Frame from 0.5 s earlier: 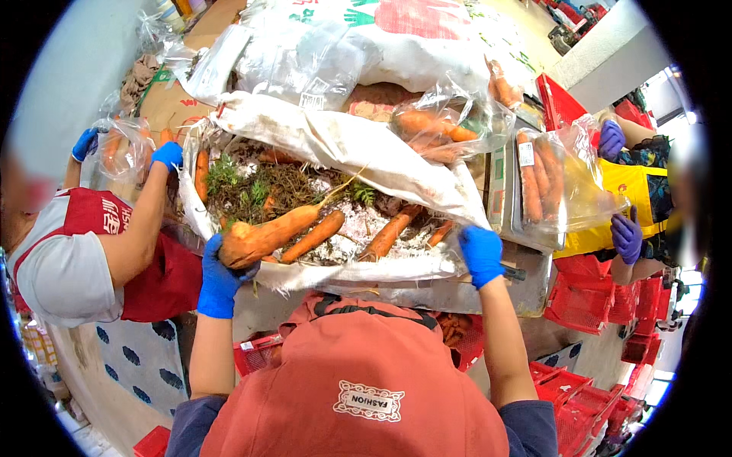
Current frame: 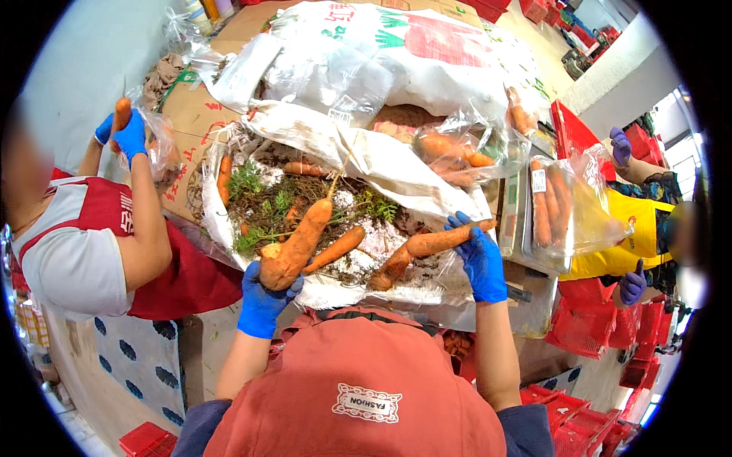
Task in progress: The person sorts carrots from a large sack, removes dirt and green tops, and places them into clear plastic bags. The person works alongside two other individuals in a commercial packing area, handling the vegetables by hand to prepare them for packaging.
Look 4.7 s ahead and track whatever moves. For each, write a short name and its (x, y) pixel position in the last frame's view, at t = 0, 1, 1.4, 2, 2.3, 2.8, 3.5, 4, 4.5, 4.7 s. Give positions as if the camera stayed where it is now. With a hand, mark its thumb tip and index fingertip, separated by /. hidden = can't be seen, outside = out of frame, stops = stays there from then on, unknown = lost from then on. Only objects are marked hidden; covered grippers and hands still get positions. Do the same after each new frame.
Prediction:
slender carrot: (446, 240) (387, 213) stops
long bright orange carrot: (307, 169) (307, 169) (303, 153) (335, 181) (253, 116) (214, 136) (291, 187) (297, 197) (311, 201) (309, 193)
short dirty carrot: hidden (330, 144) (343, 155) (361, 171) (414, 180) (412, 216) (416, 217) (415, 217) (404, 221) (425, 212)
open dirty white sack: (343, 208) (366, 198) (344, 200) stops
left hand: (251, 259)/(285, 241) (331, 60)/(336, 64) (326, 163)/(319, 151) (334, 207)/(339, 185) (292, 172)/(287, 146) (230, 147)/(250, 144) (319, 199)/(333, 199) (328, 207)/(334, 224) (308, 205)/(317, 206) (311, 204)/(324, 204)
right hand: (474, 226)/(460, 214) (520, 357)/(516, 347) (357, 181)/(349, 168) (375, 184)/(369, 171) (407, 201)/(406, 190) (404, 238)/(403, 227) (410, 237)/(409, 228) (408, 238)/(406, 228) (394, 239)/(393, 226) (413, 234)/(413, 220)

